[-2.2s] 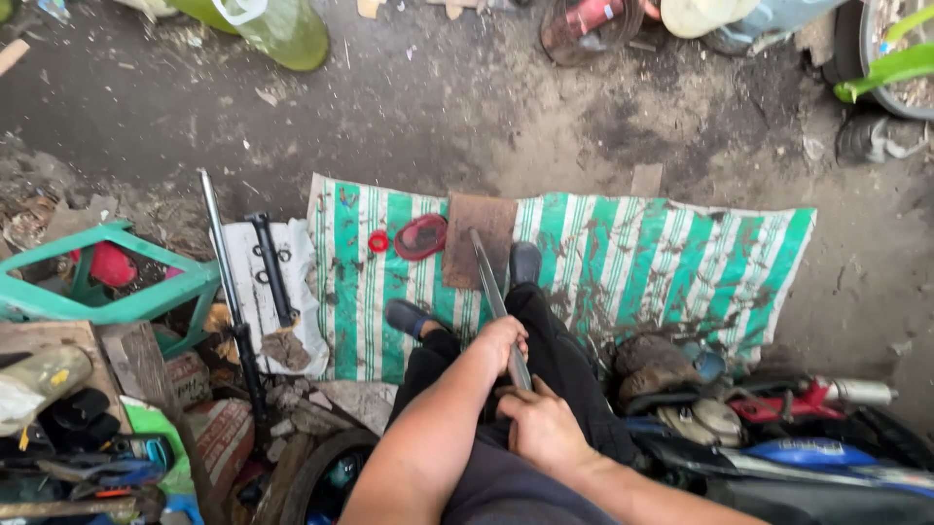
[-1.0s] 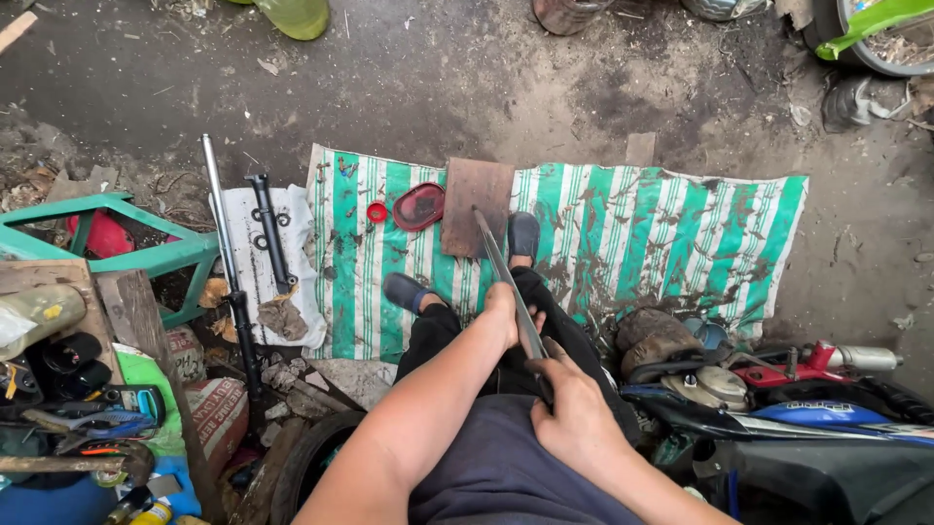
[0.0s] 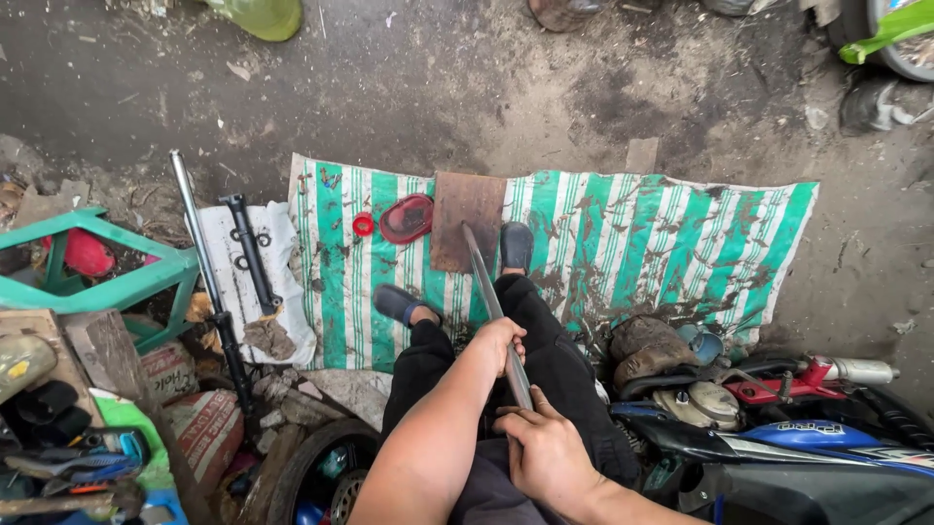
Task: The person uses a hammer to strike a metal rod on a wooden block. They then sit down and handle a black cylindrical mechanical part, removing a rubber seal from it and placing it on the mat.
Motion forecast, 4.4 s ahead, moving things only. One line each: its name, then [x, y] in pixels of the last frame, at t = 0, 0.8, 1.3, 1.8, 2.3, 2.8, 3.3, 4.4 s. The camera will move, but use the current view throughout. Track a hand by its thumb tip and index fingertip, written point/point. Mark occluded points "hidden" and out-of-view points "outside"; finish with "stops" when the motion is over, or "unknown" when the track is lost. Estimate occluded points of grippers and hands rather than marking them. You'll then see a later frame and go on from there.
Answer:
long chrome fork inner tube: [498, 316] [504, 346] [501, 325] [523, 334] [533, 350] [577, 404] [556, 367] [571, 330]
left hand: [519, 332]/[517, 334] [525, 335]/[527, 346] [525, 344]/[525, 344] [540, 331]/[541, 335] [538, 329]/[555, 337] [580, 362]/[590, 361] [567, 332]/[578, 340] [328, 496]/[333, 504]
right hand: [516, 439]/[500, 431] [537, 485]/[521, 450] [531, 446]/[523, 432] [573, 458]/[570, 426] [584, 486]/[574, 446] outside [557, 442]/[564, 430] [573, 320]/[582, 318]

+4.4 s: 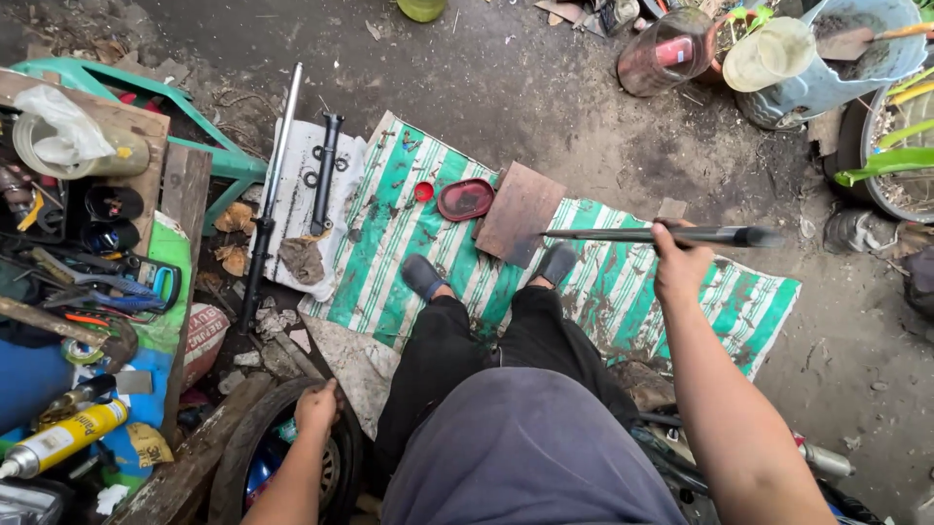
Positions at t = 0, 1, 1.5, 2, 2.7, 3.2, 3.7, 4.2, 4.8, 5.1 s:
long chrome fork inner tube: [654, 236] [689, 236] [686, 214] [642, 225] [776, 238] [726, 245] [643, 227] [640, 255] [815, 263] [734, 225]
left hand: [336, 374]/[334, 388] [371, 363]/[367, 370] [378, 352]/[373, 356] [381, 350]/[376, 355] [378, 334]/[376, 337] [380, 314]/[372, 317] [387, 313]/[379, 317] [387, 317]/[380, 321] [391, 312]/[385, 315] [393, 315]/[387, 318]
right hand: [661, 226]/[668, 227] [688, 211]/[714, 219] [674, 193]/[692, 200] [639, 210]/[653, 218] [903, 210]/[896, 224] [673, 216]/[692, 217] [637, 221]/[650, 217] [633, 244]/[640, 242] [857, 251]/[856, 258] [722, 207]/[742, 203]

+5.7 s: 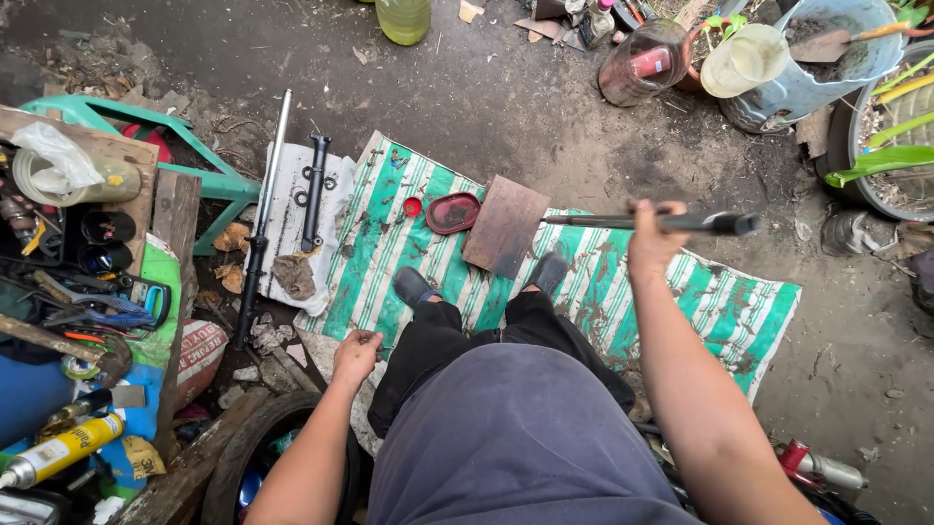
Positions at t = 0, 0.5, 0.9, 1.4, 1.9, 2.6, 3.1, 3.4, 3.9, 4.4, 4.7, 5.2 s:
long chrome fork inner tube: [642, 222] [600, 219] [687, 233] [625, 218] [592, 214] [608, 214] [603, 225] [599, 225] [567, 184] [548, 213] [523, 203] [526, 169]
left hand: [381, 335]/[376, 339] [385, 336]/[379, 340] [379, 336]/[375, 341] [383, 337]/[379, 341] [382, 340]/[377, 345] [383, 343]/[377, 348] [388, 336]/[382, 341] [414, 310]/[405, 311] [588, 195]/[599, 160] [581, 227]/[563, 198] [474, 233]/[456, 221] [345, 253]/[347, 259]
right hand: [637, 197]/[647, 204] [595, 205]/[605, 205] [679, 214]/[688, 218] [633, 198]/[652, 195] [595, 202]/[610, 194] [603, 201]/[620, 191] [604, 217]/[624, 204] [599, 220]/[614, 208] [554, 197]/[559, 189] [525, 208]/[526, 204] [512, 213]/[517, 206] [546, 167]/[546, 166]

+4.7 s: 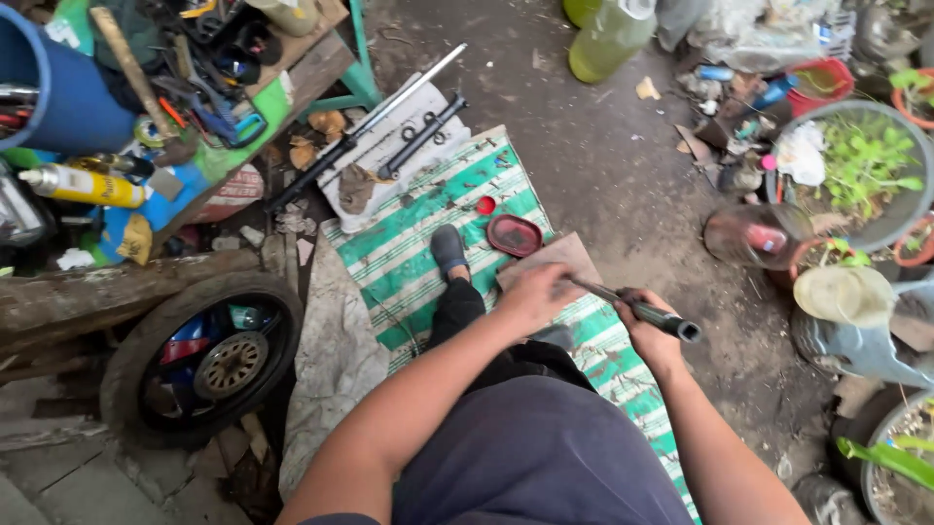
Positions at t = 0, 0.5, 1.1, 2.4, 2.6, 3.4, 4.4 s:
long chrome fork inner tube: [625, 300] [674, 315] [673, 296] [537, 252] [536, 251] [538, 271] hidden
left hand: [578, 295]/[566, 273] [438, 222]/[433, 226] [455, 234]/[453, 237] [442, 268]/[420, 279] [437, 265]/[418, 273] [404, 230]/[392, 236] [375, 137]/[368, 146]
right hand: [609, 300]/[618, 299] [663, 287]/[664, 286] [659, 264]/[660, 264] [589, 160]/[590, 165] [596, 158]/[596, 162] [626, 165]/[629, 168] [442, 105]/[448, 101]

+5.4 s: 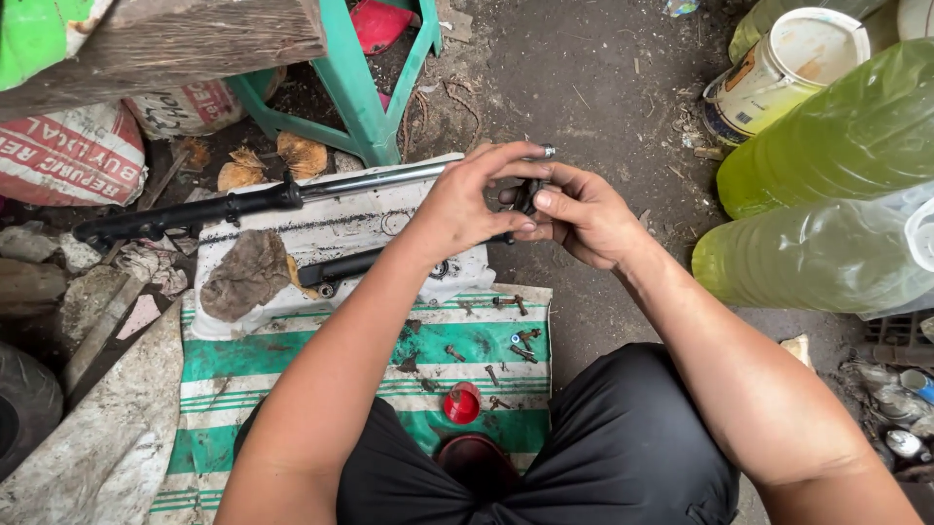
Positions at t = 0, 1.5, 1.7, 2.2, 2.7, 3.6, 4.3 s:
black fork outer housing: [391, 258] [408, 260] [409, 260] [388, 232] [364, 253] [235, 293] [199, 299]
black rubber seal ring: [528, 197] [551, 195] [549, 197] [562, 204] [578, 232] [498, 299] [507, 289]
left hand: [534, 236]/[538, 149] [470, 258]/[465, 233] [468, 246]/[468, 232] [438, 222]/[451, 185] [366, 259]/[404, 214] [331, 258]/[319, 237] [354, 269]/[366, 270]
right hand: [541, 194]/[519, 172] [541, 208]/[545, 171] [543, 210]/[545, 177] [554, 214]/[554, 180] [571, 260]/[573, 213] [510, 331]/[459, 289] [486, 324]/[459, 299]

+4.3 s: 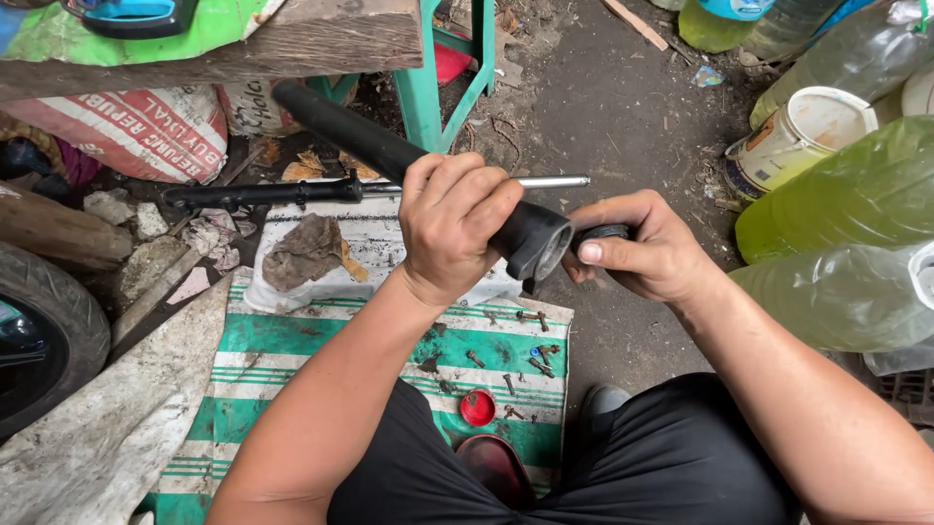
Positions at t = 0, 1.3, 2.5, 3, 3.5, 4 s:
black fork outer housing: [426, 178] [447, 178] [517, 250] [519, 260] [512, 264] [526, 238]
black rubber seal ring: [603, 236] [615, 242] [608, 263] [601, 283] [598, 296] [624, 241]
left hand: [514, 186]/[525, 187] [536, 188]/[541, 192] [537, 278]/[532, 275] [533, 295]/[518, 283] [519, 298]/[534, 280] [530, 275]/[534, 256]
right hand: [590, 257]/[566, 237] [600, 254]/[583, 265] [563, 282]/[561, 279] [556, 302]/[552, 300] [556, 316]/[552, 316] [643, 284]/[603, 219]

